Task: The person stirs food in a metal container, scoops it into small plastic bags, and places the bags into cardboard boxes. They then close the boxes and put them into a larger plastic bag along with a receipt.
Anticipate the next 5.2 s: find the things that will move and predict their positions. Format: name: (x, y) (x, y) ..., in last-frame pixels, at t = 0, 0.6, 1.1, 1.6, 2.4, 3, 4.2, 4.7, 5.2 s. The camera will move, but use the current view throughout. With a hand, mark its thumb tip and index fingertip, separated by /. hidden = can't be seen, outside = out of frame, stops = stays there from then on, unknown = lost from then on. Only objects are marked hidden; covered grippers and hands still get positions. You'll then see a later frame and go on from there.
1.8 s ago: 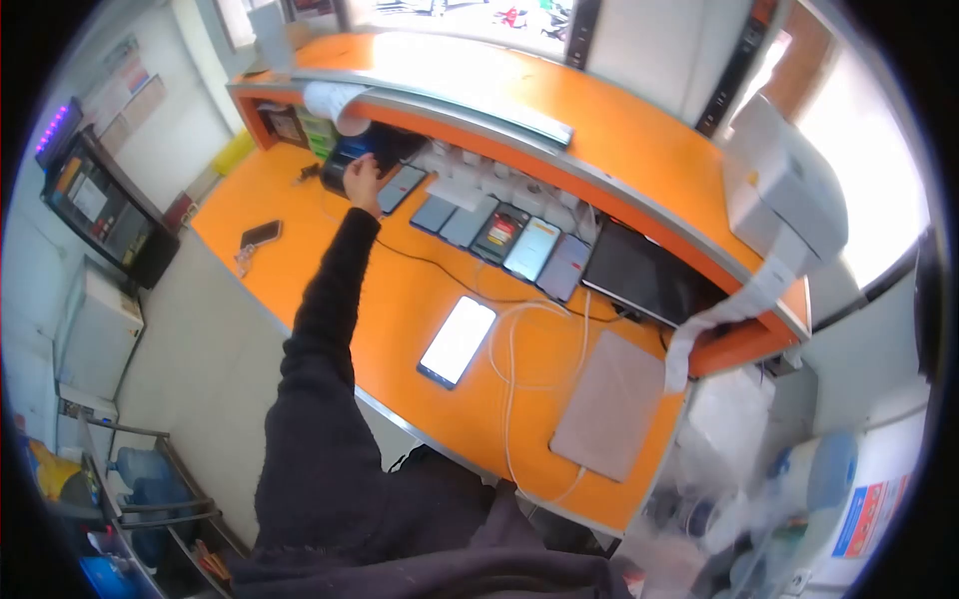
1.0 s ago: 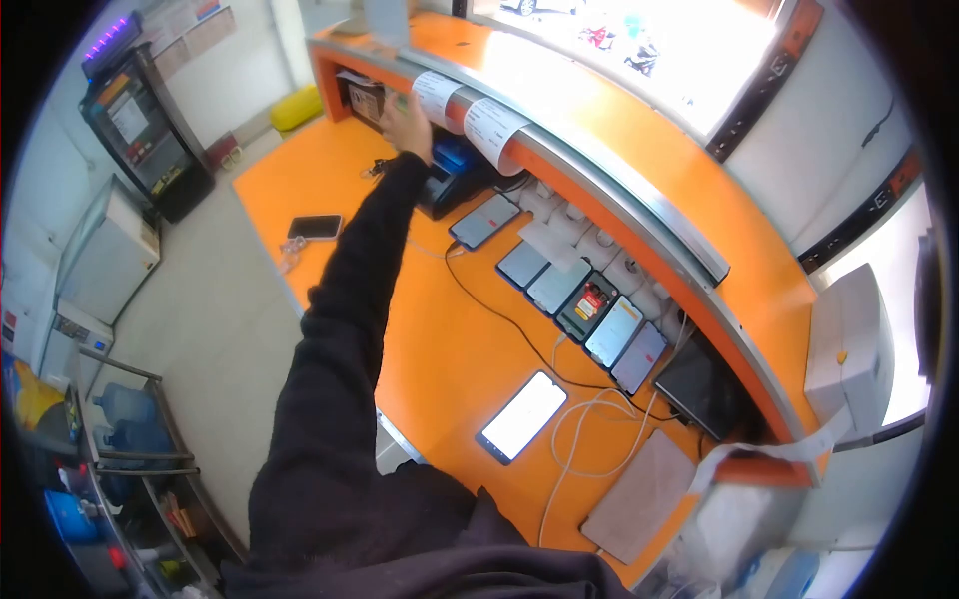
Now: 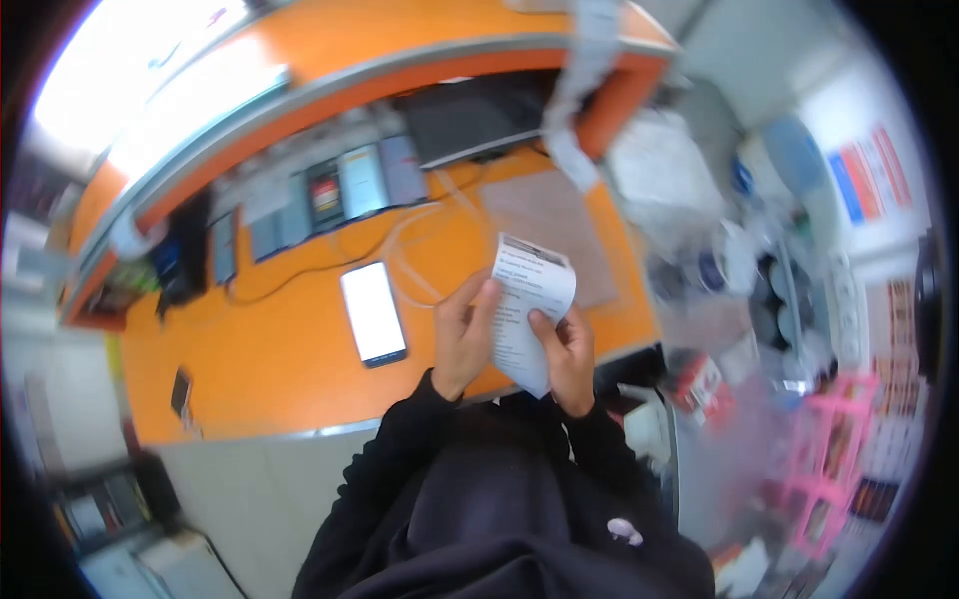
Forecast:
short printed receipt: (526, 311) (853, 484) (777, 389) (711, 396) (713, 404) (715, 412) (692, 386) hidden hidden
clear plastic bag: (719, 397) (827, 421) (829, 398) (788, 406) (749, 398) (747, 392) (733, 420) (708, 439) (722, 453)
red cardboard food box: (698, 386) (698, 386) (698, 386) (698, 386) (704, 407) (700, 402) (679, 390) (684, 399) (690, 408)
left hand: (490, 284)/(503, 274) (778, 435)/(803, 394) (776, 378)/(778, 355) (768, 421)/(778, 364) (714, 396)/(721, 387) (723, 398)/(721, 390) (713, 440)/(728, 422) (706, 449)/(720, 424) (715, 454)/(728, 424)
right hand: (536, 312)/(533, 288) (850, 495)/(862, 502) (790, 405)/(794, 393) (725, 394)/(726, 360) (733, 418)/(739, 402) (723, 438)/(722, 418) (675, 423)/(709, 390) (690, 450)/(702, 431) (735, 445)/(746, 439)

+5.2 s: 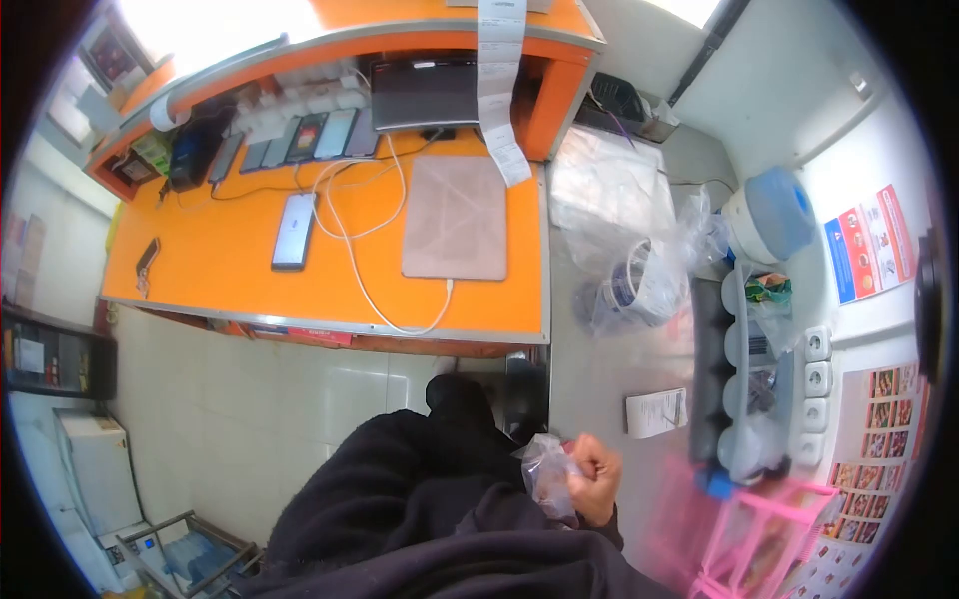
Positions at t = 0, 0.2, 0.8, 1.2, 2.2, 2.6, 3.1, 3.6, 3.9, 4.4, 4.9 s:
short printed receipt: hidden hidden (601, 477) (559, 436) (587, 385) (574, 383) stops
clear plastic bag: (550, 475) (560, 470) (621, 406) (591, 416) (590, 432) (584, 421) (593, 402) (593, 403) (590, 405) (581, 412) (608, 412)
red cardboard food box: (561, 433) (560, 436) (598, 481) (568, 458) (586, 420) (582, 408) (582, 408) (582, 408) (582, 408) (582, 408) (581, 398)
left hand: (575, 498)/(603, 468) (580, 490)/(608, 457) (641, 391)/(655, 356) (639, 403)/(655, 389) (590, 434)/(622, 418) (591, 413)/(618, 415) (600, 411)/(625, 408) (602, 413)/(622, 410) (600, 416)/(623, 412) (580, 430)/(607, 425) (591, 439)/(603, 422)
right hand: (576, 476)/(592, 473) (607, 466)/(630, 452) (589, 473)/(603, 453) (611, 473)/(626, 484) (610, 496)/(626, 482) (772, 304)/(774, 306) (765, 276)/(772, 273) (750, 307)/(748, 306) (760, 306)/(761, 307) (715, 373)/(719, 374) (599, 428)/(610, 417)

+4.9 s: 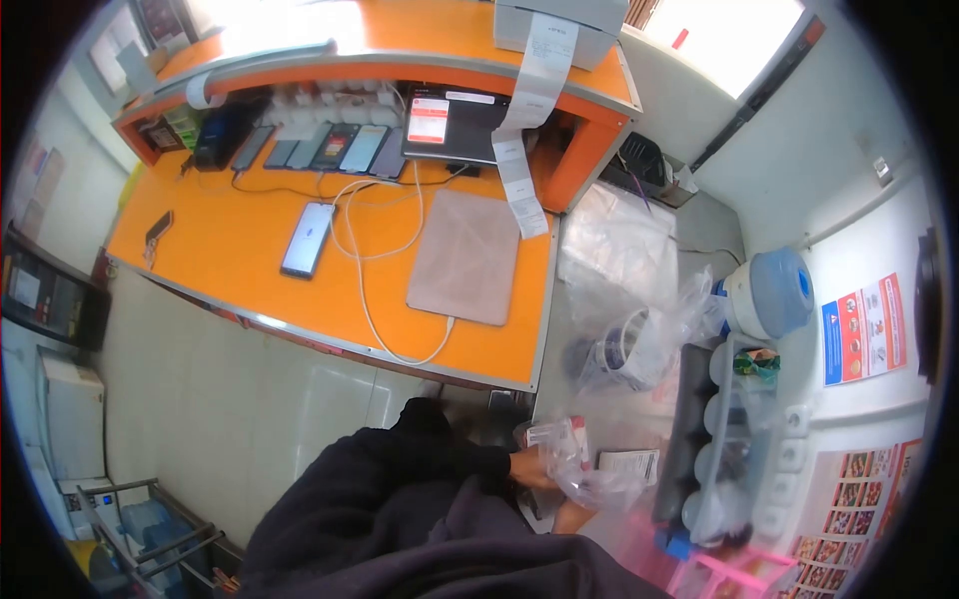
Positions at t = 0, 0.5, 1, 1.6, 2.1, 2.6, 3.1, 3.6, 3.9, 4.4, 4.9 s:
short printed receipt: (550, 436) (553, 437) (563, 491) (561, 479) (568, 477) (551, 463) (560, 480) (590, 432) stops
clear plastic bag: (581, 466) (572, 485) (571, 456) (551, 447) (551, 446) (550, 465) (561, 474) (613, 442) (606, 435) stops
red cardboard food box: (557, 448) (556, 450) (562, 480) (557, 466) (559, 463) (551, 453) (557, 456) (585, 435) stops
long printed paper strip: (521, 123) (521, 123) (521, 123) (521, 123) (521, 123) (521, 123) (521, 123) (521, 123) (524, 123) (559, 130) (532, 183)
left hand: (561, 488)/(575, 474) (558, 489)/(573, 481) (554, 476)/(565, 461) (548, 472)/(550, 465) (549, 477)/(550, 470) (545, 483)/(549, 474) (563, 470)/(575, 468) (563, 342)/(575, 327) (507, 168)/(484, 143) (529, 206)/(527, 209) (484, 328)/(495, 307)
right hand: (570, 479)/(582, 470) (569, 487)/(609, 482) (530, 490)/(540, 486) (553, 490)/(546, 484) (561, 485)/(554, 481) (575, 487)/(577, 486) (541, 497)/(550, 488) (596, 465)/(598, 462) (617, 414)/(631, 427) (537, 284)/(581, 282) (500, 310)/(518, 299)

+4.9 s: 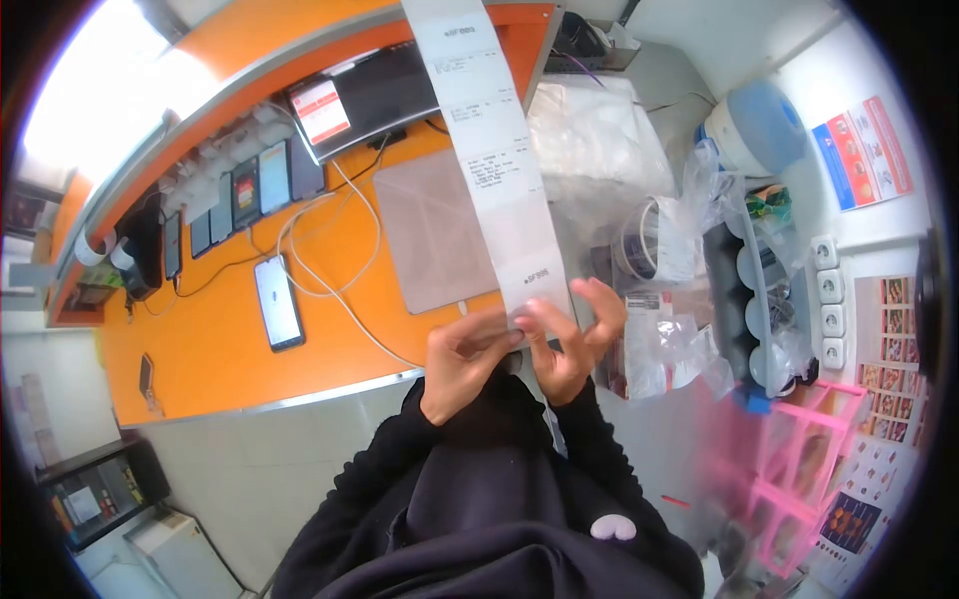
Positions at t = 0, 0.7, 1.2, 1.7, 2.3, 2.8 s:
long printed paper strip: (494, 157) (618, 200) (532, 180) (544, 200) (556, 195) (516, 159)
left hand: (513, 336)/(512, 306) (487, 334)/(482, 302) (480, 309)/(473, 284) (494, 307)/(492, 298) (501, 309)/(504, 306) (489, 301)/(490, 294)
right hand: (523, 313)/(540, 299) (560, 301)/(565, 292) (667, 413)/(667, 409) (638, 403)/(650, 389) (631, 401)/(661, 372) (681, 374)/(694, 359)

